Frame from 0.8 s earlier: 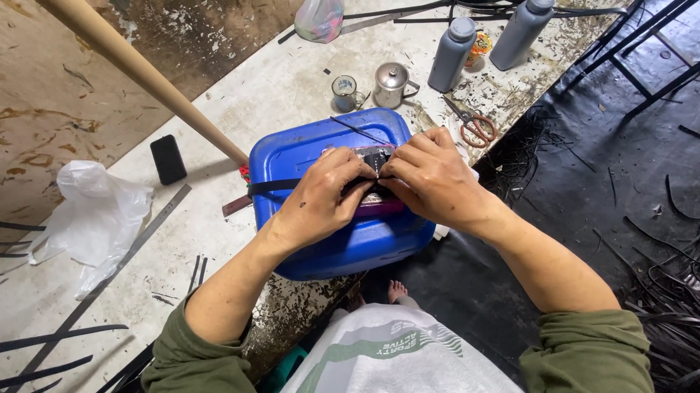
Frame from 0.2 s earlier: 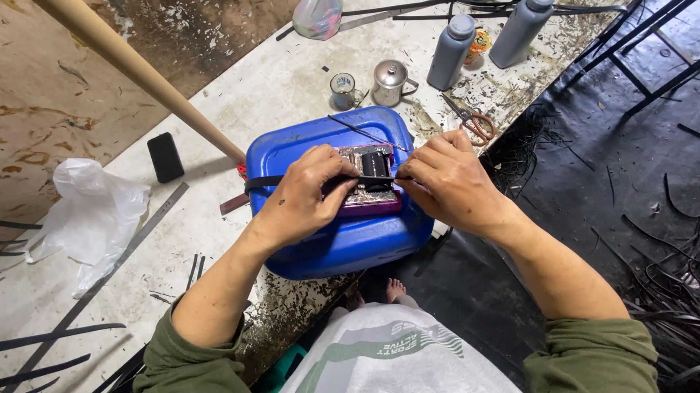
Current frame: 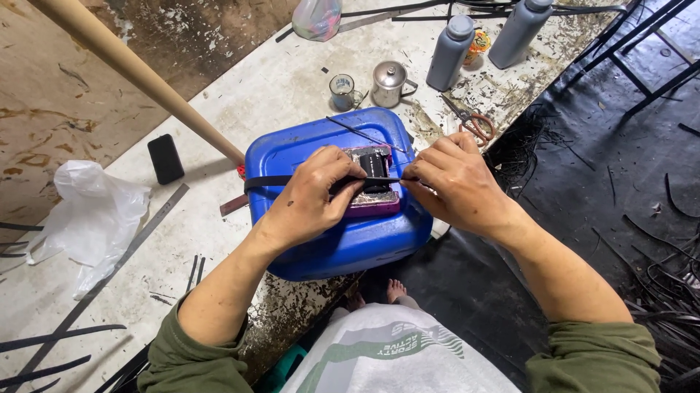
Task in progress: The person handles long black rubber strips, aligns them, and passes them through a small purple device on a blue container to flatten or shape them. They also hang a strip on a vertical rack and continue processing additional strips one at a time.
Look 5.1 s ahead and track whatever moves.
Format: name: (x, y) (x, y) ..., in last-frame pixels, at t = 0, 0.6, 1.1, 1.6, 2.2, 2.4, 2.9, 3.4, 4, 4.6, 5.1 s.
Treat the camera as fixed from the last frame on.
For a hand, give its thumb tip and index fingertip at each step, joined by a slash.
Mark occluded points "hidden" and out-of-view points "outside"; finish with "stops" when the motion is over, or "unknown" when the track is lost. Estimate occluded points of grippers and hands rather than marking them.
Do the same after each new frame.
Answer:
long black rubber strip: (380, 180) (380, 180) (367, 181) (378, 180) (355, 170) (352, 171) (365, 170) (387, 169) stops
left hand: (359, 183)/(365, 178) (373, 183)/(378, 179) (343, 183)/(349, 177) (356, 182)/(361, 177) (329, 173)/(336, 167) (328, 174)/(334, 168) (341, 172)/(345, 166) (364, 172)/(369, 167) (371, 172)/(373, 169) (367, 174)/(370, 171) (366, 171)/(370, 170)
right hand: (402, 178)/(408, 178) (386, 179)/(393, 177) (388, 178)/(395, 177) (401, 178)/(406, 179) (379, 168)/(386, 168) (375, 168)/(382, 167) (387, 167)/(394, 168) (408, 170)/(415, 170) (416, 167)/(420, 169) stops

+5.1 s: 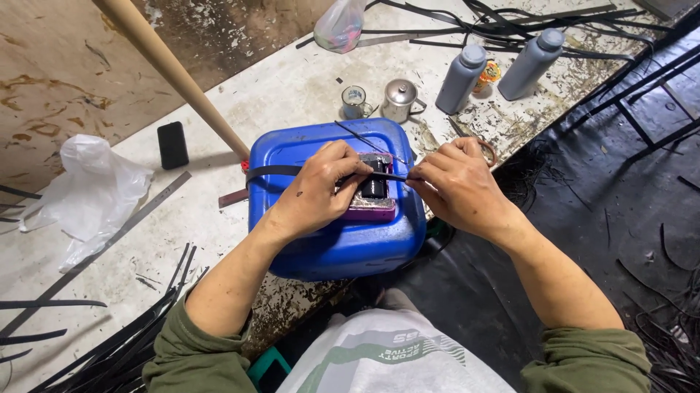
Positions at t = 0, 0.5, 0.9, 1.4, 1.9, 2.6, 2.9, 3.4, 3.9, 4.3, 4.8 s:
long black rubber strip: (388, 176) (383, 174) (364, 174) (369, 175) (374, 173) (362, 168) (378, 169) (375, 169) (363, 169) (379, 169) (371, 167)
left hand: (364, 176)/(369, 175) (364, 178)/(370, 177) (348, 176)/(358, 174) (344, 175)/(348, 174) (348, 173)/(355, 171) (335, 169)/(340, 164) (354, 170)/(358, 167) (365, 173)/(370, 172) (335, 171)/(343, 167) (353, 172)/(360, 168) (340, 168)/(353, 159)
right hand: (411, 178)/(416, 179) (396, 181)/(401, 174) (375, 173)/(383, 171) (391, 173)/(398, 172) (397, 172)/(402, 171) (385, 168)/(394, 167) (402, 171)/(410, 171) (383, 169)/(386, 166) (385, 167)/(393, 167) (404, 170)/(410, 171) (392, 169)/(401, 167)

